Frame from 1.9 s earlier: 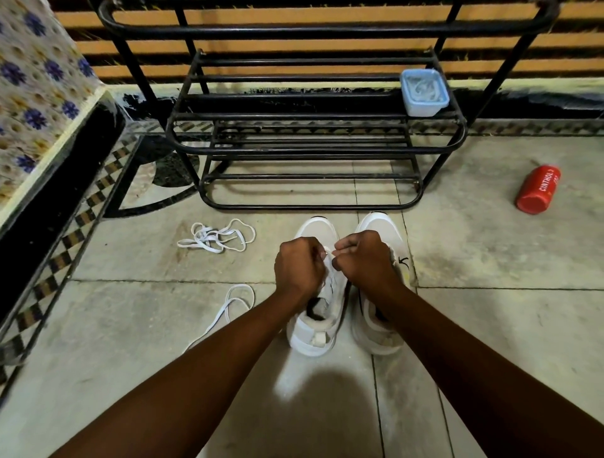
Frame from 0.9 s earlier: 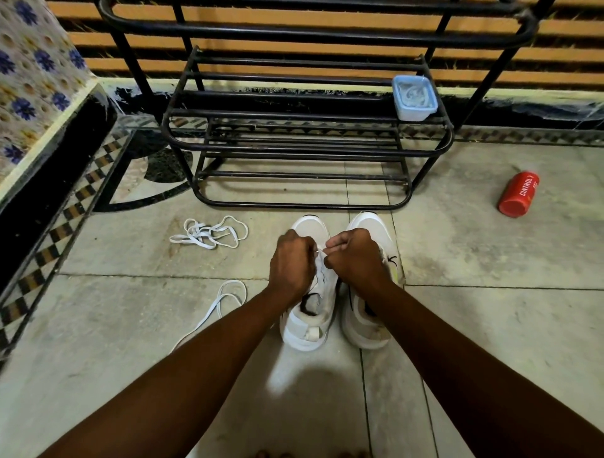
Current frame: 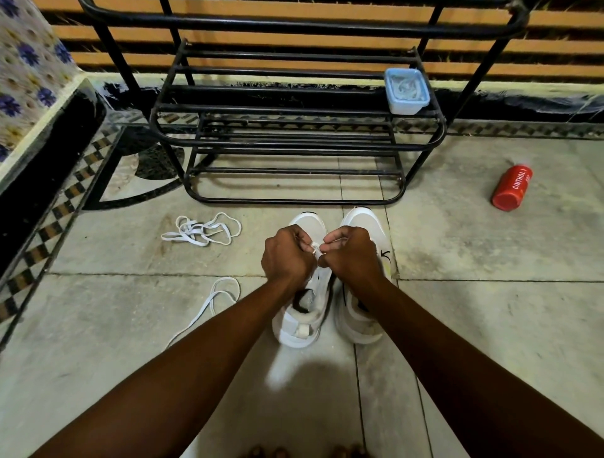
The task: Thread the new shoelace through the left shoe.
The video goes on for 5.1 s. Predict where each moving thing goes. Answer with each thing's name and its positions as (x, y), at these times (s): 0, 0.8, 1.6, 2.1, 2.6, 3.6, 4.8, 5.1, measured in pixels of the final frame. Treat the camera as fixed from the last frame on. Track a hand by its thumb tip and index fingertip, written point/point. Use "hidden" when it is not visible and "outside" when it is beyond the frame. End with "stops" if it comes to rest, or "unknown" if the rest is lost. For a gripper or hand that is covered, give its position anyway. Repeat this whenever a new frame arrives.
white shoelace: (212, 297) (217, 292) (329, 221) (336, 221) (335, 241) (331, 243) (307, 238) (305, 234)
left hand: (304, 250)/(308, 245) (296, 255)/(304, 241) (303, 255)/(302, 243) (304, 255)/(302, 242) (307, 256)/(303, 242) (291, 254)/(298, 243) (243, 233)/(242, 233) (292, 207)/(290, 195)
right hand: (319, 259)/(326, 245) (322, 238)/(321, 233) (369, 196)/(363, 187) (374, 188)/(372, 185) (358, 214)/(356, 206) (377, 243)/(390, 221) (347, 221)/(335, 187) (303, 219)/(301, 205)

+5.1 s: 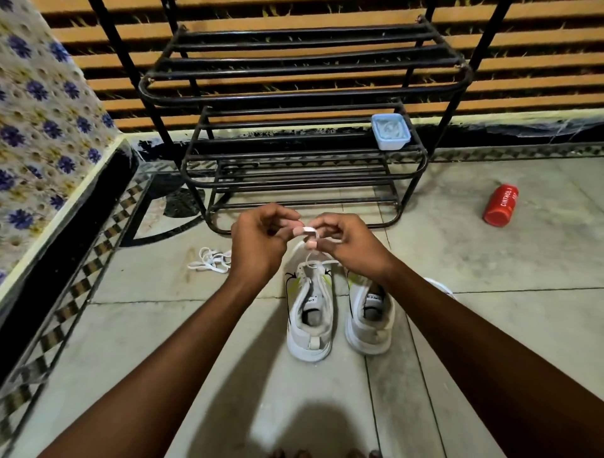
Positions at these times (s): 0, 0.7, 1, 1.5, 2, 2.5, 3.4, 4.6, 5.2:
white shoelace: (311, 253) (367, 254) (362, 248) (353, 249) (348, 250) (349, 250) (317, 263) (303, 264) (303, 261)
left hand: (298, 231)/(297, 221) (298, 283)/(294, 291) (291, 273)/(289, 279) (294, 274)/(303, 270) (295, 277)/(299, 274) (288, 260)/(296, 270) (258, 242)/(260, 231) (251, 195)/(254, 204) (282, 240)/(277, 242)
right hand: (309, 241)/(306, 229) (320, 255)/(312, 260) (311, 269)/(309, 275) (309, 267)/(310, 275) (310, 262)/(307, 260) (310, 270)/(307, 255) (327, 302)/(320, 293) (308, 284)/(310, 281) (314, 274)/(317, 270)

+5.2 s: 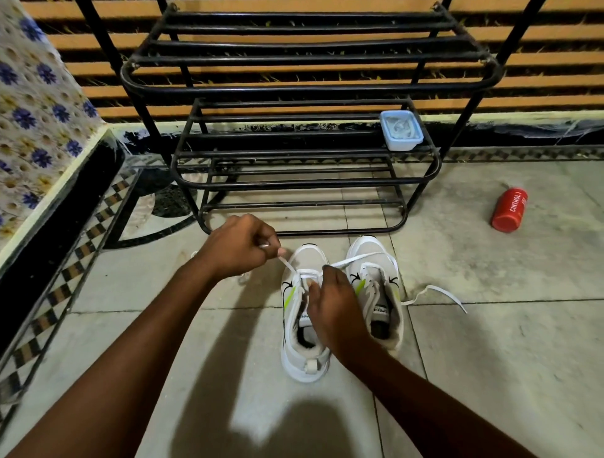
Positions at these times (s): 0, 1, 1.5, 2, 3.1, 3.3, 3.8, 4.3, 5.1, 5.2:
white shoelace: (307, 273) (350, 236) (359, 212) (372, 173) (366, 153) (362, 148) (360, 144) (362, 147) (326, 276) (326, 275)
white left sneaker with green stripes: (305, 313) (314, 322) stops
left hand: (285, 249)/(278, 252) (262, 122)/(296, 124) (293, 100)/(286, 87) (232, 34)/(250, 32) outside outside outside outside (279, 255)/(307, 256) (298, 273)/(303, 262)
right hand: (318, 286)/(321, 281) (401, 136)/(377, 143) (389, 81)/(381, 83) (421, 11)/(385, 59) outside outside outside outside (348, 237)/(338, 238) (344, 261)/(334, 255)

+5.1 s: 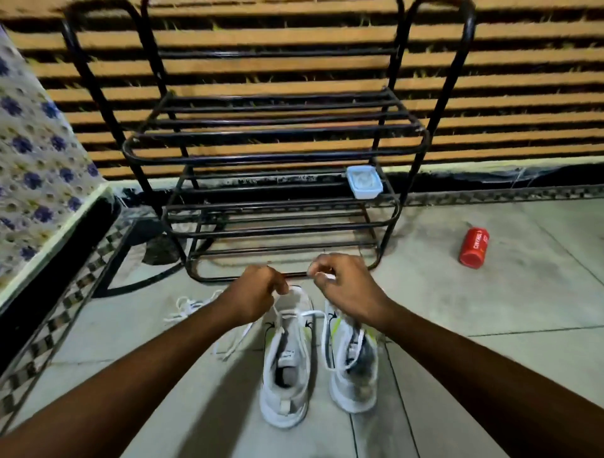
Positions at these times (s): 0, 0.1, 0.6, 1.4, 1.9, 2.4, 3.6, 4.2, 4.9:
white shoelace: (300, 314) (303, 314) (296, 322) (301, 316) (296, 314) (311, 186) (284, 178) (276, 181) (271, 190)
white left sneaker with green stripes: (287, 357) (287, 357) (288, 346) (283, 346) (234, 416) stops
left hand: (257, 297)/(283, 297) (277, 314)/(282, 303) (288, 330)/(288, 305) (290, 331)/(287, 304) (259, 259)/(267, 245) (258, 34)/(266, 31) outside outside (228, 24)/(215, 7)
right hand: (318, 277)/(308, 278) (317, 300)/(309, 295) (312, 316)/(303, 307) (335, 310)/(324, 305) (335, 250)/(324, 248) (334, 27)/(333, 17) (273, 3)/outside (263, 7)/outside (272, 34)/(295, 21)

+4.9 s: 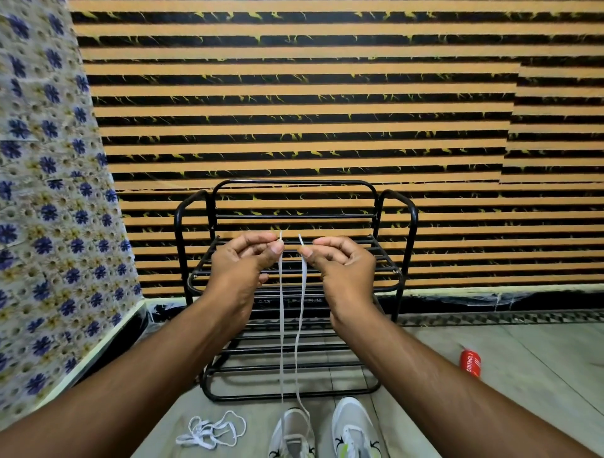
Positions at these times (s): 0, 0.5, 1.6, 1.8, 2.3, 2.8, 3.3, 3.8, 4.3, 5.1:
white shoelace: (299, 326) (323, 421) (288, 445) (283, 444) (284, 445) (288, 444) (270, 444) (270, 434) (267, 439) (283, 443)
white left sneaker with green stripes: (293, 438) (293, 438) outside outside outside outside stops
left hand: (284, 246)/(277, 237) (282, 354)/(281, 356) (281, 455)/(283, 452) (277, 455)/(284, 453) (279, 457)/(283, 455) outside/(279, 456) (239, 441)/(242, 420) (256, 386)/(262, 403) (263, 399)/(262, 417) (268, 455)/(265, 432)
right hand: (304, 250)/(314, 244) (318, 308)/(314, 308) (300, 442)/(291, 436) (297, 444)/(291, 437) (293, 445)/(290, 440) (291, 451)/(293, 437) outside outside outside outside/(294, 456)

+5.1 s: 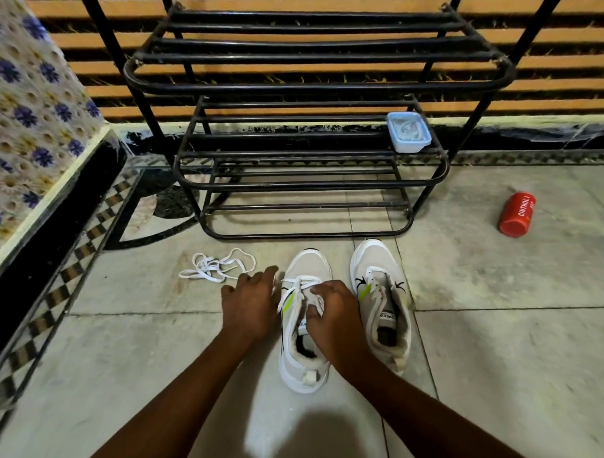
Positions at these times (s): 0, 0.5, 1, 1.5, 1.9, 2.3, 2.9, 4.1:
white shoelace: (298, 284) (267, 301) (285, 289) (283, 294) (304, 275) (311, 277) (311, 275) (309, 271)
left hand: (281, 292)/(277, 271) (277, 259)/(282, 245) (236, 282)/(238, 284) (236, 289)/(240, 294) (297, 280)/(292, 278) (314, 291)/(305, 289) (310, 289)/(307, 290) (316, 291)/(308, 287)
right hand: (313, 308)/(311, 294) (294, 275)/(289, 247) (318, 234)/(314, 229) (315, 258)/(316, 241) (309, 305)/(322, 286) (332, 300)/(329, 283) (334, 304)/(326, 283) (336, 299)/(331, 285)

